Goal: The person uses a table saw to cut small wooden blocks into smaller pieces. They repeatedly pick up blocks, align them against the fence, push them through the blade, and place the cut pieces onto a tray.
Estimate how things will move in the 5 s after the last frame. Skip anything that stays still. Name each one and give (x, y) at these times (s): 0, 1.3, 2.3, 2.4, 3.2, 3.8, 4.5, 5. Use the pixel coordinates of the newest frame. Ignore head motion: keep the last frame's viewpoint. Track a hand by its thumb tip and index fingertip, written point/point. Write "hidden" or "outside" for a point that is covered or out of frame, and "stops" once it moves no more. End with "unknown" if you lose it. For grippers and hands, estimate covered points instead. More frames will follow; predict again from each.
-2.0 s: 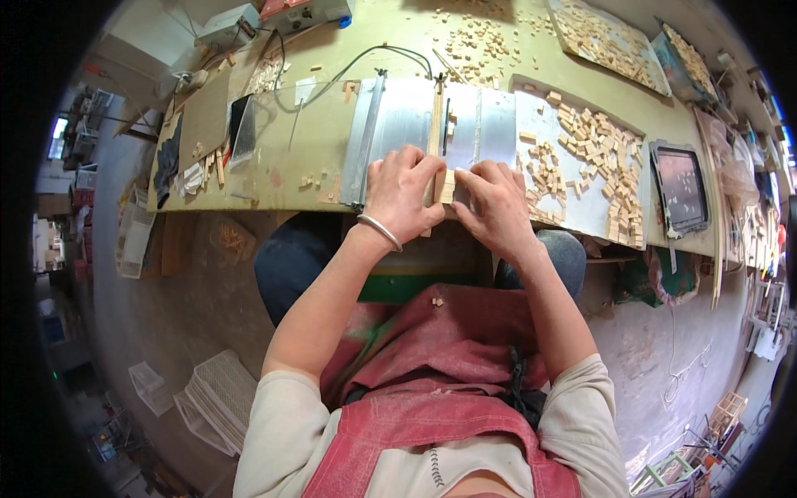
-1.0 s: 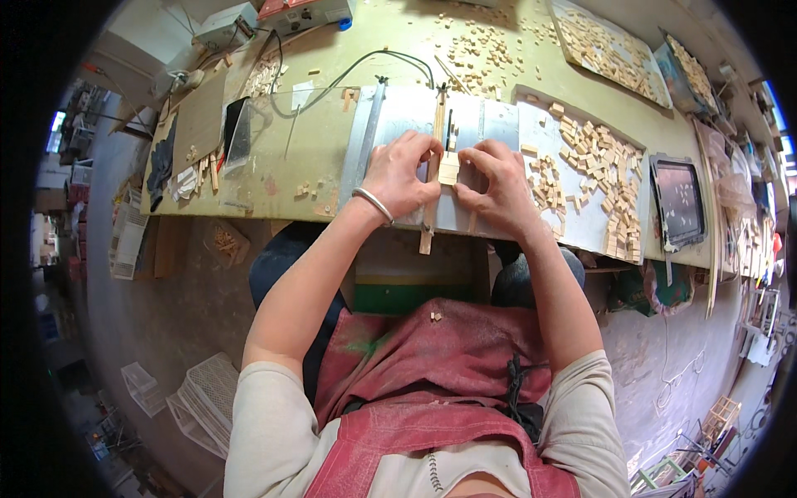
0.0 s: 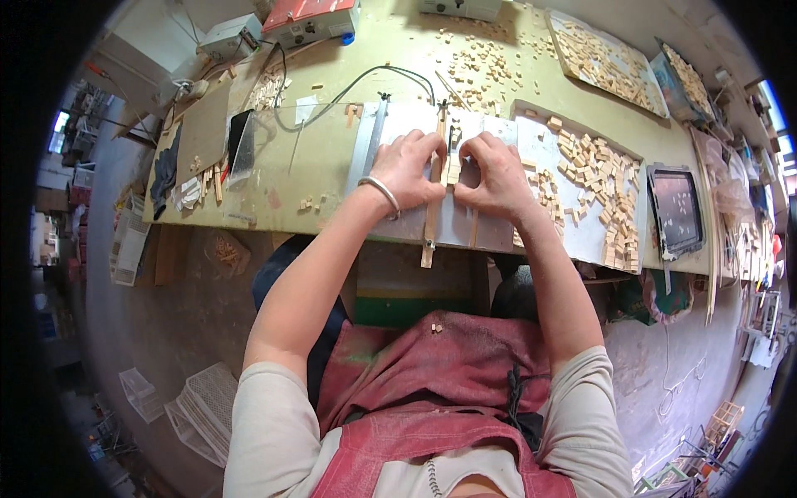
bunch of small wooden blocks: (452, 169) (445, 191) (447, 165) (449, 163) (451, 157) (457, 182) (449, 184) (451, 188)
left hand: (436, 187)/(438, 157) (436, 208)/(434, 180) (436, 180)/(437, 153) (437, 180)/(437, 153) (436, 186)/(436, 159) (432, 207)/(432, 178) (430, 215)/(430, 185) (429, 220)/(426, 188)
right hand: (459, 185)/(464, 156) (452, 211)/(461, 197) (532, 174)/(530, 173) (535, 173)/(533, 171) (473, 165)/(465, 151) (473, 182)/(465, 173) (455, 181)/(456, 179) (474, 190)/(475, 185)

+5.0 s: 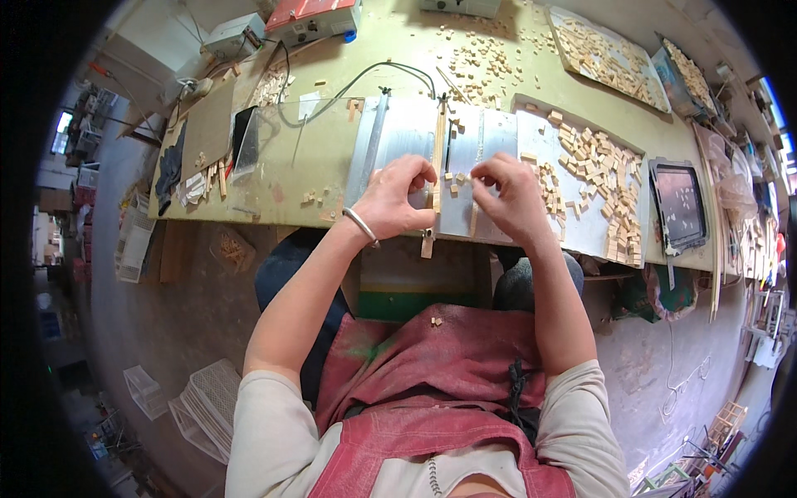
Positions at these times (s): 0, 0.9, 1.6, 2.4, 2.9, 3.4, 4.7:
long thin wooden stick: hidden hidden hidden hidden hidden (497, 134) (520, 202)
left hand: (430, 212)/(427, 180) (301, 235)/(294, 214) (297, 220)/(284, 206) (409, 257)/(410, 251) (372, 265)/(371, 257) (382, 292)/(382, 284) (388, 295)/(386, 285)
right hand: (475, 183)/(475, 177) (626, 230)/(630, 227) (610, 243)/(611, 236) (554, 237)/(555, 236) (529, 203)/(527, 203) (490, 155)/(489, 151) (588, 238)/(588, 235)

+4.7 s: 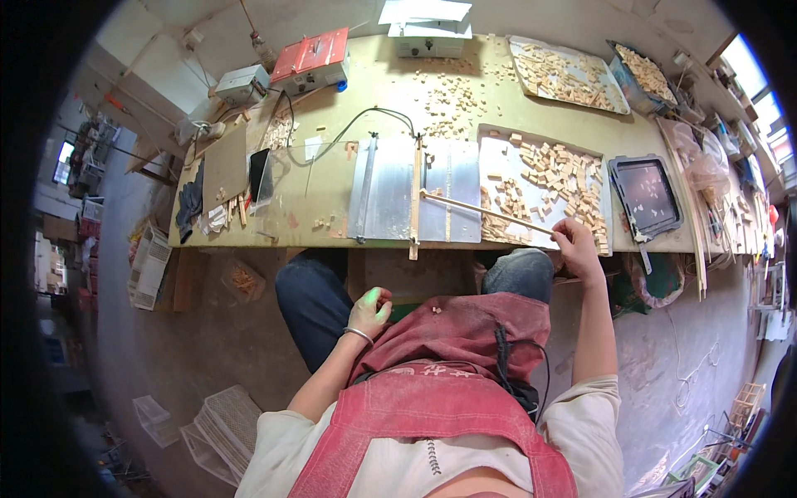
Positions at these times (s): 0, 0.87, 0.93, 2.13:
long thin wooden stick: (491, 213) (507, 142) (520, 165) (500, 196)
right hand: (553, 235)/(554, 233) (549, 190)/(550, 190) (552, 194)/(553, 193) (527, 213)/(529, 210)

